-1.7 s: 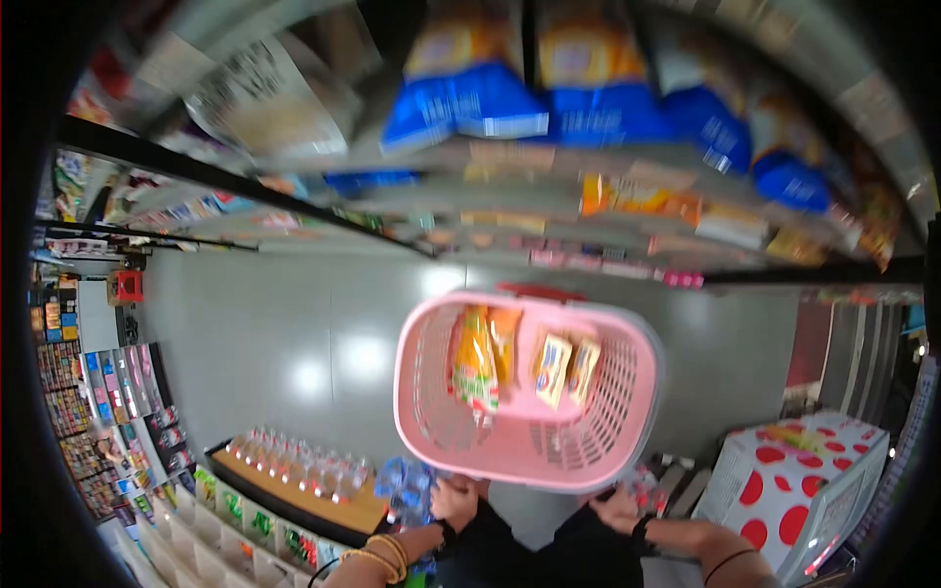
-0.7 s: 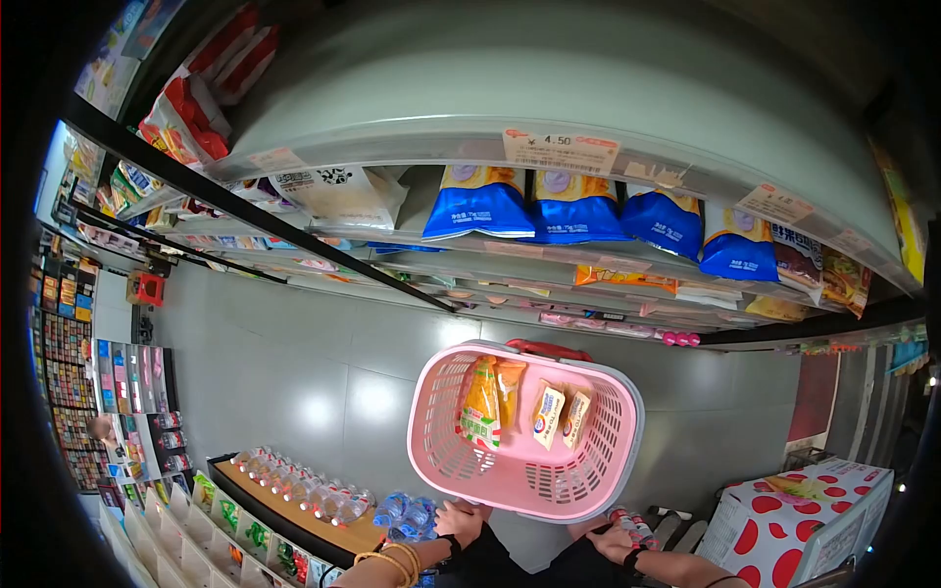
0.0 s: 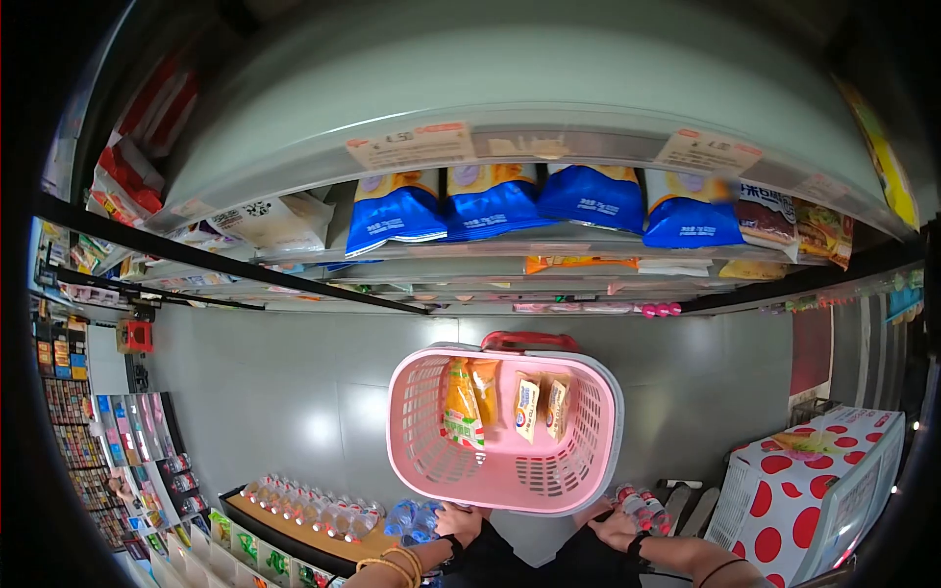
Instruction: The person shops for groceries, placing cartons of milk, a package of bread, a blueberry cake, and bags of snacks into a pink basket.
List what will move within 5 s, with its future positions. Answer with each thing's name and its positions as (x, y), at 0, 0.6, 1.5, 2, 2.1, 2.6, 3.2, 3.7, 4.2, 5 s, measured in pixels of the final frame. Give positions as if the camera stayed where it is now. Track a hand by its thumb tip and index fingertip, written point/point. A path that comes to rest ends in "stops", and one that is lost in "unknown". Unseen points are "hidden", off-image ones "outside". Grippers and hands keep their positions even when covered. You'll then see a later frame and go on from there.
pair of long yellow snack packs: (882, 159) (882, 159) (882, 159) (882, 159) (875, 140) (843, 140) (896, 205) (585, 489) (562, 452) (564, 419)
left hand: (475, 506)/(445, 507) (479, 500)/(455, 504) (480, 511)/(441, 494) (415, 540)/(408, 535) (408, 551)/(402, 547) outside (413, 556)/(415, 554) (433, 581)/(429, 577) outside outside/(411, 587)

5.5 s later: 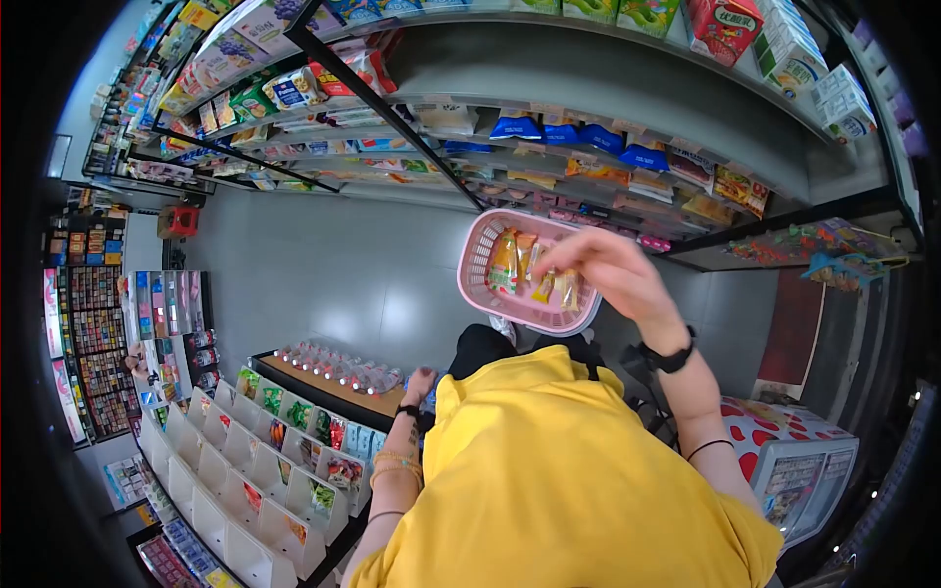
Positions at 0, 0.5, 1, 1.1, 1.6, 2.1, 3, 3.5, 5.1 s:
white and clear bread packet: (444, 118) (444, 118) (444, 118) (444, 118) (455, 119) (459, 118) (462, 126) (493, 251) (591, 389)
left hand: (436, 371)/(429, 373) (440, 247)/(432, 230) (428, 131)/(402, 110) (431, 120)/(399, 103) (439, 103)/(406, 100) (446, 96)/(436, 88) (439, 136)/(438, 123) (466, 242)/(474, 232) (450, 103)/(460, 89)
right hand: (586, 273)/(563, 267) outside (560, 367)/(533, 293) (574, 323)/(565, 285) (606, 402)/(603, 397) (594, 409)/(590, 407) (587, 384)/(588, 382) (524, 305)/(553, 264) (600, 396)/(605, 398)

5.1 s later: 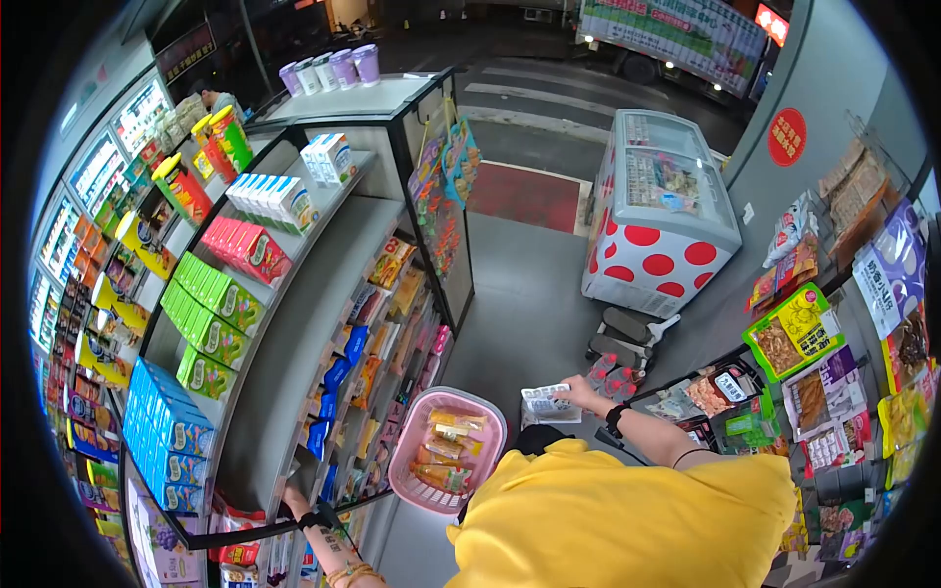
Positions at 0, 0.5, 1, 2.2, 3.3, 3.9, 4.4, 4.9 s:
white and clear bread packet: (551, 404) (551, 408) (540, 408) (478, 441) (464, 472) (432, 466) (411, 458) (411, 458)
white and clear bread packet: hidden hidden (300, 469) (378, 503) (444, 471) (437, 473) (424, 476) (424, 476)
left hand: (287, 481)/(277, 468) (282, 482)/(274, 474) (282, 480)/(279, 481) (348, 521)/(346, 513) (443, 501)/(437, 499) (431, 487)/(431, 483) (433, 506)/(426, 502) (420, 513)/(408, 511)
right hand: (552, 397)/(556, 392) (552, 402)/(557, 397) (542, 404)/(547, 400) (472, 446)/(473, 439) (447, 485)/(442, 480) (509, 416)/(501, 411) (465, 430)/(459, 452) (517, 478)/(482, 510)

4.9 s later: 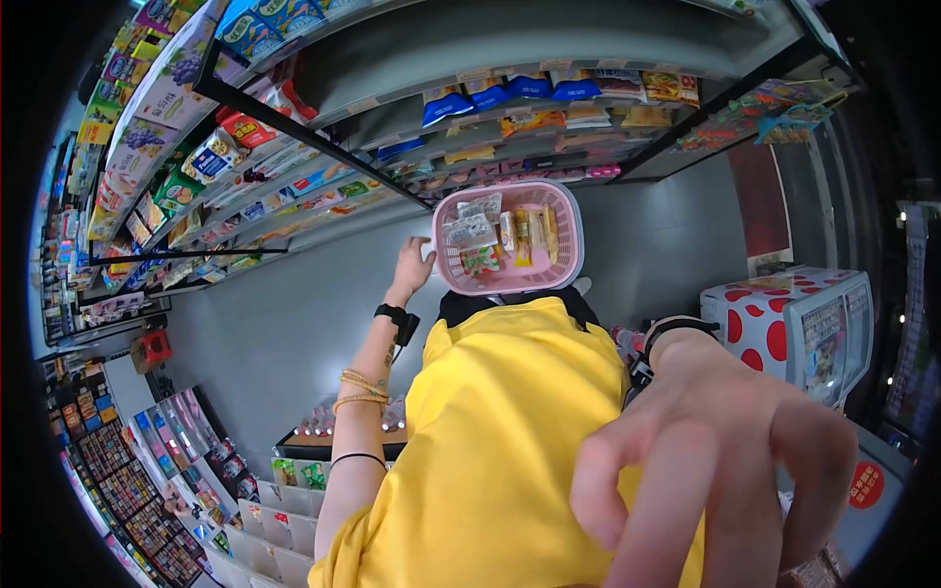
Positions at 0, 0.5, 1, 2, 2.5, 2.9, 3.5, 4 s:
blue and white snack bag: (445, 104) (445, 104) (446, 100) (598, 233) (659, 352) (669, 335) (577, 209) (541, 264)
blue and white snack bag: (488, 94) (488, 94) (488, 94) (488, 94) (469, 94) (470, 98) (521, 196) (515, 254)
left hand: (433, 253)/(428, 240) (445, 113)/(417, 104) (460, 92)/(432, 83) (508, 178)/(488, 166) (491, 88)/(466, 74) (486, 82)/(464, 69) (527, 219)/(514, 204) (532, 272)/(509, 259)
right hand: (748, 510)/(683, 503) (599, 285)/(605, 276) (609, 358)/(611, 357) (588, 243)/(601, 223) (654, 350)/(660, 347) (665, 334)/(670, 331) (584, 222)/(578, 197) (536, 260)/(526, 261)

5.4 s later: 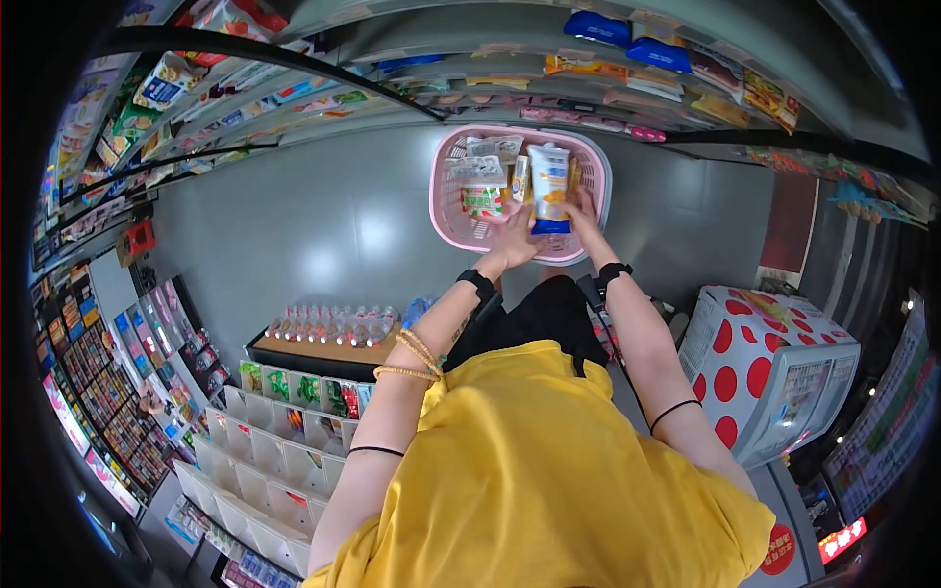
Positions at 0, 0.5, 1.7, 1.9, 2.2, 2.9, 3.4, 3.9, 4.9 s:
blue and white snack bag: (553, 197) (534, 210) (534, 210) (534, 210) (534, 210) hidden hidden hidden hidden
blue and white snack bag: (548, 187) (502, 189) stops
blue and white snack bag: (598, 26) (598, 26) (546, 86) (557, 174) (555, 207) (551, 192) stops
blue and white snack bag: (659, 49) (659, 49) (659, 49) (659, 49) (659, 49) (659, 49) (660, 54) (637, 42) (554, 223)
left hand: (546, 244)/(528, 206) (449, 261)/(441, 250) (420, 304)/(423, 305) (420, 294)/(421, 294) (428, 297)/(427, 298) (392, 311)/(389, 310) (408, 290)/(404, 288) (448, 328)/(444, 329) (433, 323)/(432, 322)
right hand: (561, 204)/(574, 187) (606, 73)/(628, 40) (611, 124)/(571, 114) (622, 227)/(551, 188) (580, 242)/(559, 203) (531, 225)/(553, 187) (647, 65)/(676, 38) (623, 29)/(648, 4) (569, 244)/(548, 241)

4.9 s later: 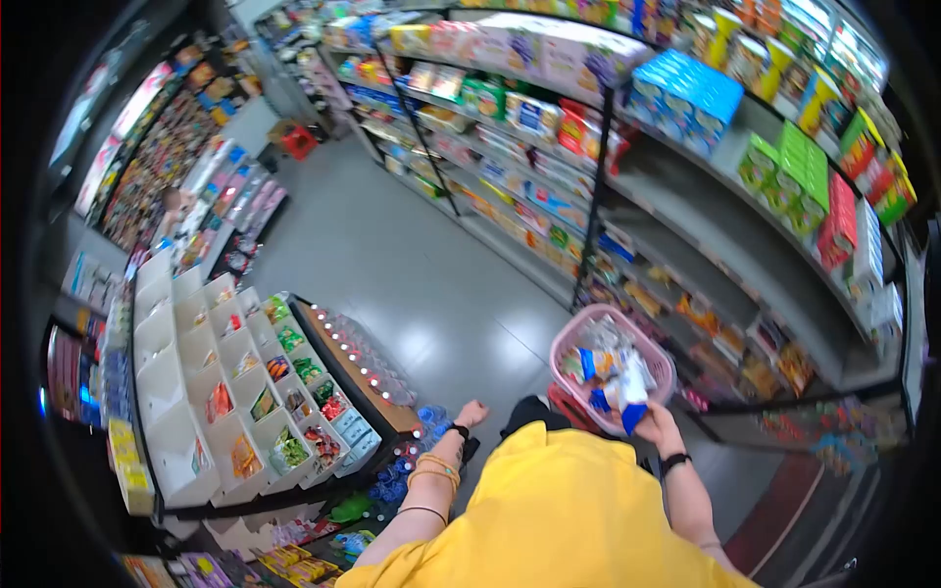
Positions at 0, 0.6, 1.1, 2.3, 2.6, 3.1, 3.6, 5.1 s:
blueberry cake packet: (766, 335) (766, 335) (766, 335) (766, 335) (766, 335) (768, 337) (757, 336) (684, 411)
left hand: (490, 409)/(485, 410) (483, 415)/(476, 415) (491, 403)/(486, 403) (515, 394)/(510, 396) (528, 409)/(523, 410) (534, 429)/(529, 431) (567, 372)/(562, 367) (660, 424)/(676, 396)
right hand: (642, 399)/(626, 395) (620, 389)/(645, 381) (747, 486)/(723, 455) (739, 380)/(742, 380) (769, 353)/(773, 360) (771, 347)/(768, 353) (763, 350)/(761, 349) (677, 423)/(686, 398)

